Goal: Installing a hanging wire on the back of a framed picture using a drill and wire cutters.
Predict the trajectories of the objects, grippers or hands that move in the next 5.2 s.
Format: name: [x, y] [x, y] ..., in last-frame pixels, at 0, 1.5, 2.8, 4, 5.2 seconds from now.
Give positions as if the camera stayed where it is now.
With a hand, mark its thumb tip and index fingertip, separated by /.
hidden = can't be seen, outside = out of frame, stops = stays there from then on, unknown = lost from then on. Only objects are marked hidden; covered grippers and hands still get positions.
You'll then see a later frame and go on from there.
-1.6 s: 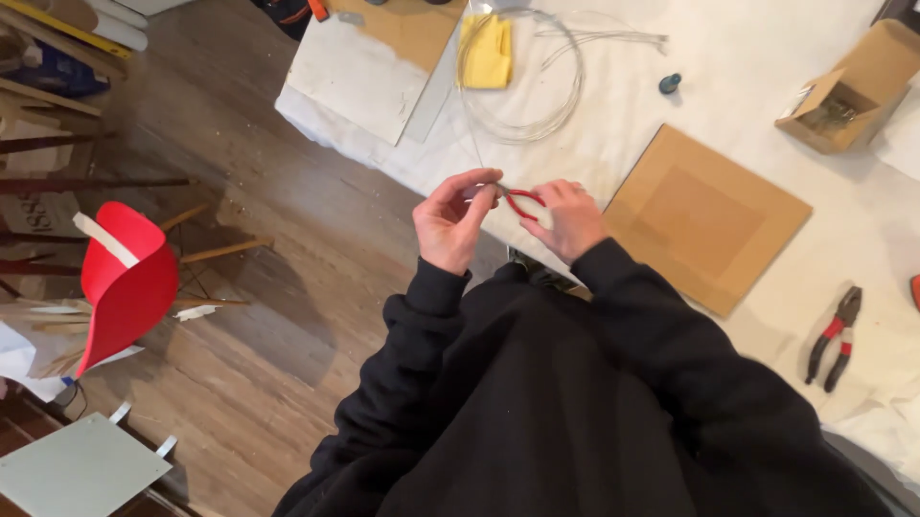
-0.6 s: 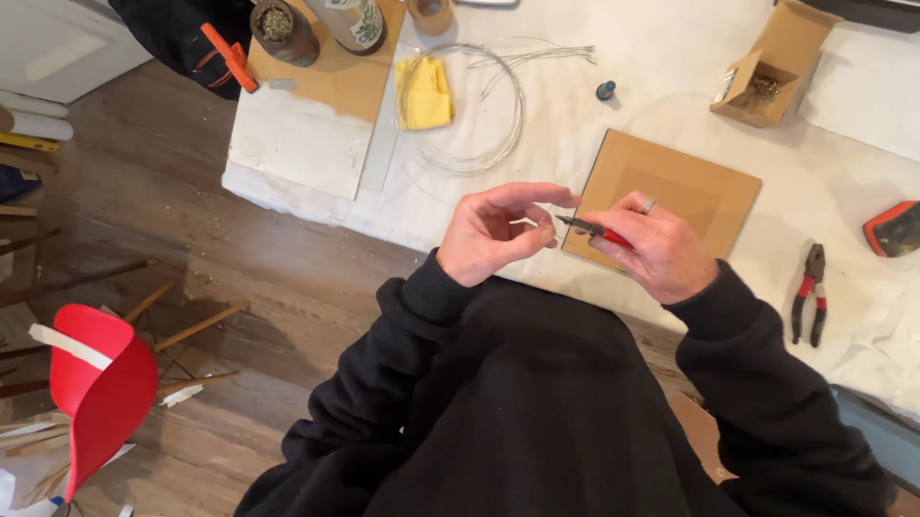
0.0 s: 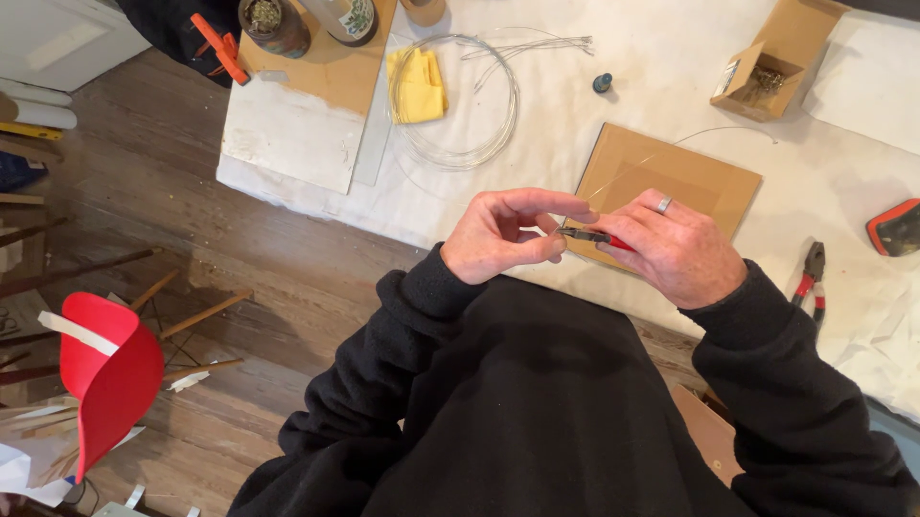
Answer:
small red-handled wire cutters: [601, 238] [639, 234] [628, 222] [633, 208] [671, 266]
short piece of thin metal wire: [654, 152] [686, 197] [706, 192] [727, 182] [806, 281]
left hand: [558, 250]/[583, 208] [652, 252]/[659, 261] [653, 236]/[649, 247] [653, 216]/[646, 233] [689, 282]/[674, 295]
right hand: [607, 253]/[596, 221] [682, 191]/[659, 173] [708, 190]/[686, 182] [725, 181]/[707, 161] [825, 145]/[781, 119]

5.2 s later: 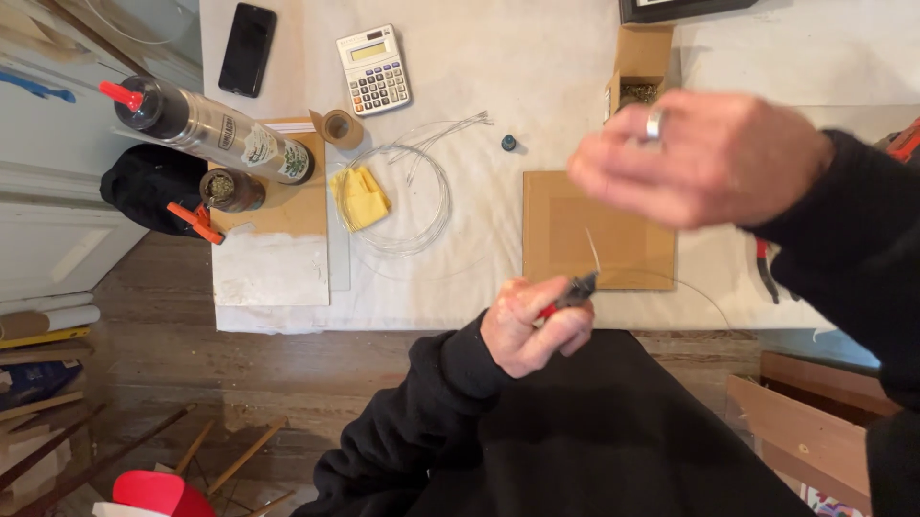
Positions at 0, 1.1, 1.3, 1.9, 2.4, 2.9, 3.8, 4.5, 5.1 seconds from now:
small red-handled wire cutters: [563, 299] [552, 283] [547, 281] [553, 286] [552, 281] [559, 279] stops
short piece of thin metal wire: [667, 279] [632, 258] [646, 253] [644, 253] [632, 253] [601, 232] [673, 258] [639, 250] [610, 236]
left hand: [581, 308]/[575, 322] [569, 294]/[553, 293] [566, 292]/[558, 293] [574, 295]/[570, 299] [572, 289]/[568, 297] [581, 288]/[577, 294] stops
right hand: [627, 174]/[587, 166] [609, 256]/[606, 248] [600, 267]/[590, 282] [609, 273]/[604, 242] [606, 268]/[605, 241] [623, 250]/[617, 218] [618, 279]/[615, 251] [627, 239]/[616, 254] [629, 250]/[622, 220]

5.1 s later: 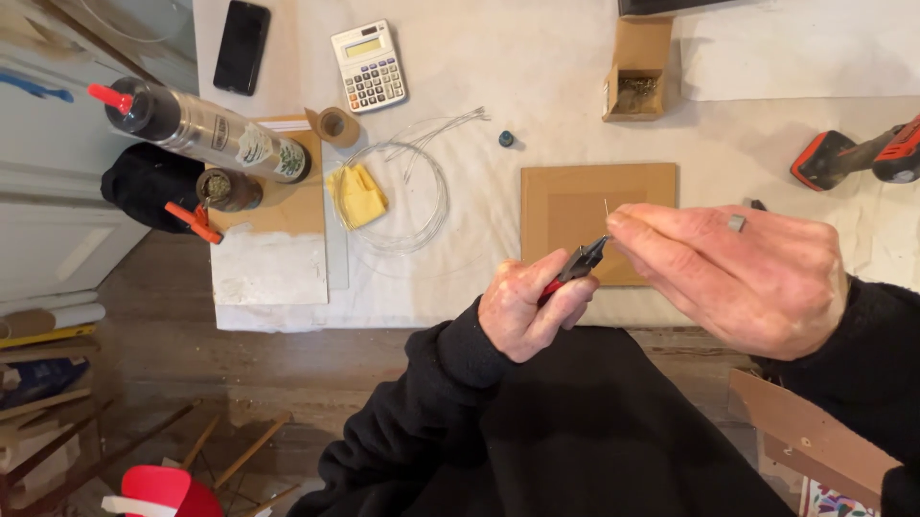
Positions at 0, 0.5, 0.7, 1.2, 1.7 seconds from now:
short piece of thin metal wire: [609, 230] [637, 237] [669, 245] stops
right hand: [628, 244]/[620, 214] [627, 252]/[618, 256] [617, 280]/[616, 254] [618, 258]/[623, 228] [625, 247]/[635, 200]

